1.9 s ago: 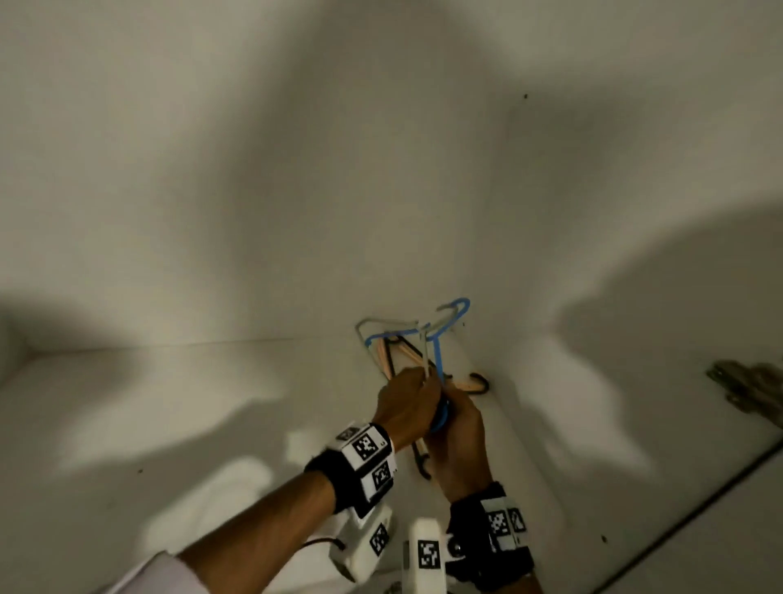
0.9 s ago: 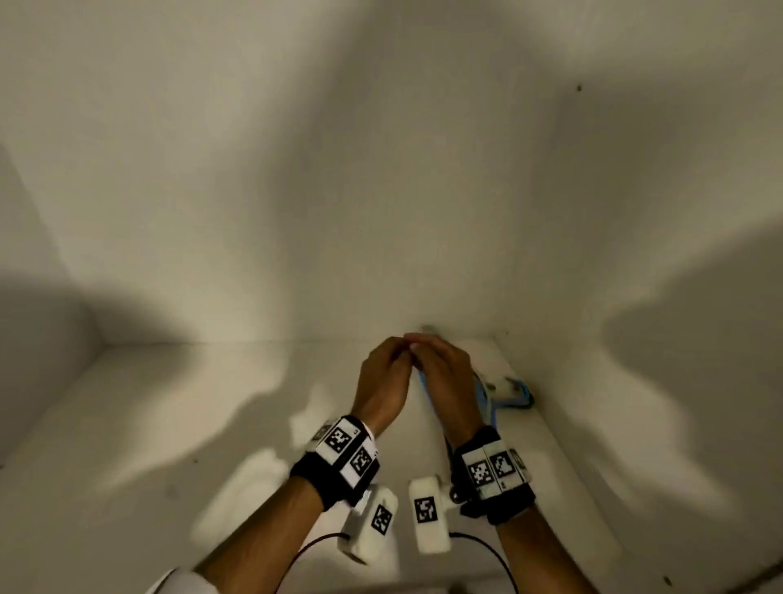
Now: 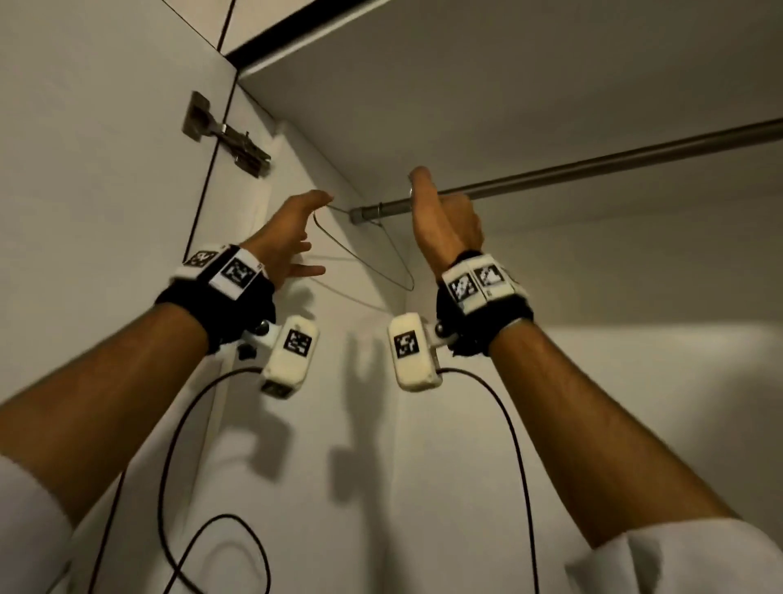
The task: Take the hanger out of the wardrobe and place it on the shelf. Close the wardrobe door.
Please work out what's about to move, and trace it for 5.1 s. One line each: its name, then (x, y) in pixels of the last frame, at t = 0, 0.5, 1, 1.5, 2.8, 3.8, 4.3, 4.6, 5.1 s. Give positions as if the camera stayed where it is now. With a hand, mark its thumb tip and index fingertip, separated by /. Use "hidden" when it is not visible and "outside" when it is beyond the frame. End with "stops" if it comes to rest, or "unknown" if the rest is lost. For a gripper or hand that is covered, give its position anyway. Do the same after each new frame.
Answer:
thin wire hangers: (373, 242) (392, 246) (427, 218) (611, 512) outside hidden hidden hidden hidden
left hand: (333, 195)/(320, 208) (362, 216)/(376, 223) (446, 223)/(452, 244) outside/(682, 579) unknown
right hand: (418, 167)/(411, 212) (412, 194)/(416, 213) (434, 203)/(426, 222) (724, 570)/(660, 549) unknown

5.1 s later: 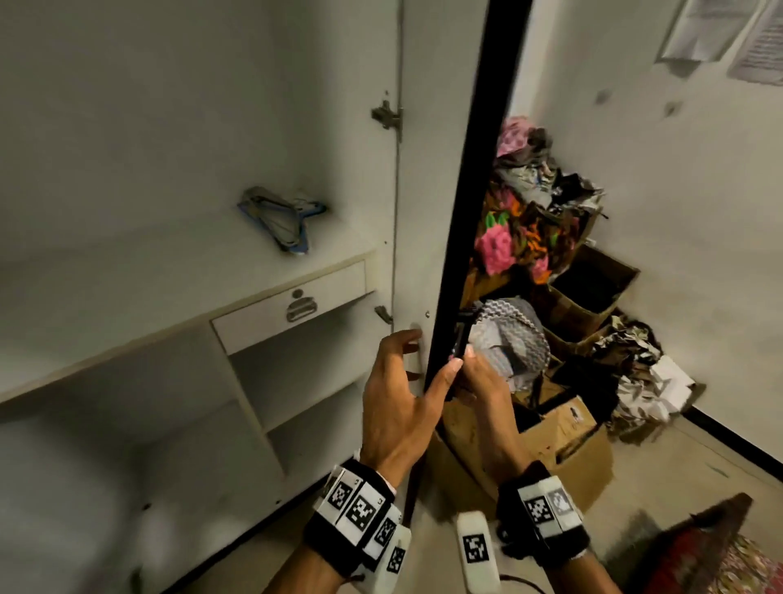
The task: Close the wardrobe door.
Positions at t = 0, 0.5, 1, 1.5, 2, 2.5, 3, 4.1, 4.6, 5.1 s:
right-hinged wood-grain wardrobe door: (447, 233) (291, 196) (244, 158) (232, 168) (152, 495) (152, 495) (152, 495) (152, 495) (228, 163) (262, 184)
left hand: (455, 363)/(422, 334) (223, 315)/(229, 322) (170, 270)/(179, 267) (168, 269)/(168, 258) (8, 514)/(1, 503) unknown
right hand: (467, 353)/(444, 359) (255, 317)/(238, 352) (197, 277)/(195, 310) (193, 274)/(187, 293) (85, 501)/(74, 499) outside unknown

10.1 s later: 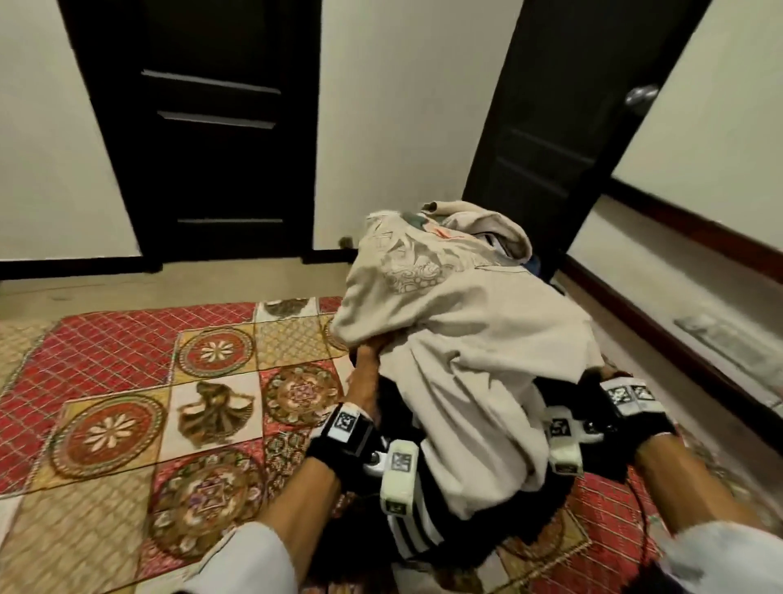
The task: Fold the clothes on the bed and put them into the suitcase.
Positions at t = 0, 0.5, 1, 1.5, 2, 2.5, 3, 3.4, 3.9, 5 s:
beige sweatshirt with anime print: hidden (500, 418) (488, 430) (544, 386) (521, 431) (541, 418) (532, 425) (556, 444) (561, 178) outside
pile of dark clothes with white stripes: hidden (533, 531) (556, 553) (625, 486) outside stops

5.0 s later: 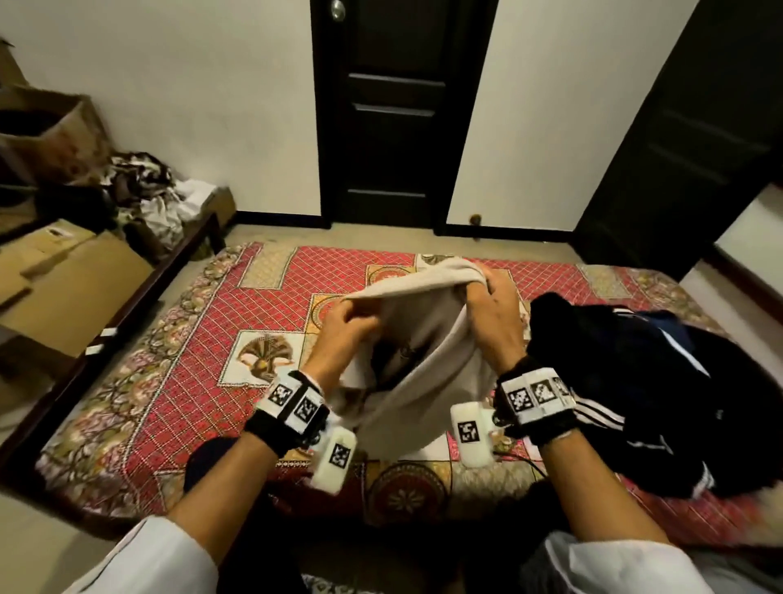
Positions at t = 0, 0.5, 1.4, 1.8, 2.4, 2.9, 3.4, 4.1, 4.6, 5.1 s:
beige sweatshirt with anime print: (414, 349) (442, 339) (405, 317) (408, 347) (369, 388) (291, 359) (309, 287) (351, 354) outside (324, 268)
left hand: (380, 323)/(379, 308) (320, 284)/(339, 280) (289, 231)/(274, 245) (348, 277)/(340, 312) (352, 346)/(378, 341) (213, 242)/(223, 223) (69, 157)/(111, 154) (179, 280)/(196, 288) outside (173, 280)/(197, 282)
right hand: (467, 282)/(442, 276) (533, 245)/(504, 247) (533, 254)/(543, 280) (463, 290)/(462, 315) (397, 419)/(442, 368) (411, 395)/(402, 385) (540, 256)/(533, 258) (470, 346)/(480, 349) outside (490, 291)/(485, 275)

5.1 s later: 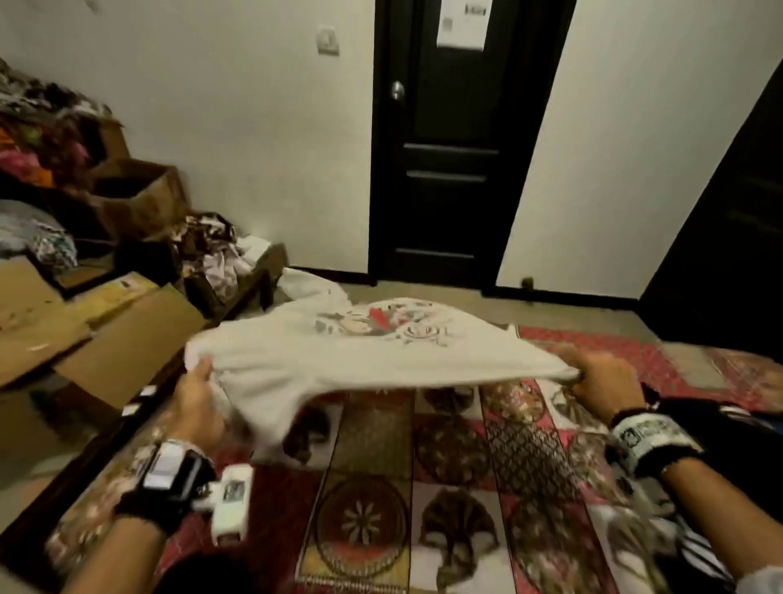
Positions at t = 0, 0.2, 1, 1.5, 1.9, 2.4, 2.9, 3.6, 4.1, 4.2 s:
beige sweatshirt with anime print: (373, 345) (386, 428) (401, 432) (404, 442) (393, 440) (398, 448) (395, 444) (385, 438) (377, 441) (377, 442)
left hand: (211, 352)/(236, 354) (265, 479)/(277, 486) (265, 420)/(270, 421) (265, 458)/(264, 463) (237, 491)/(239, 494) (239, 476)/(230, 477) (254, 444)/(247, 434) (260, 446)/(261, 445) (239, 450)/(241, 453) (255, 443)/(246, 455)
right hand: (569, 382)/(562, 362) (559, 527)/(548, 503) (551, 504)/(563, 521) (541, 490)/(552, 504) unknown

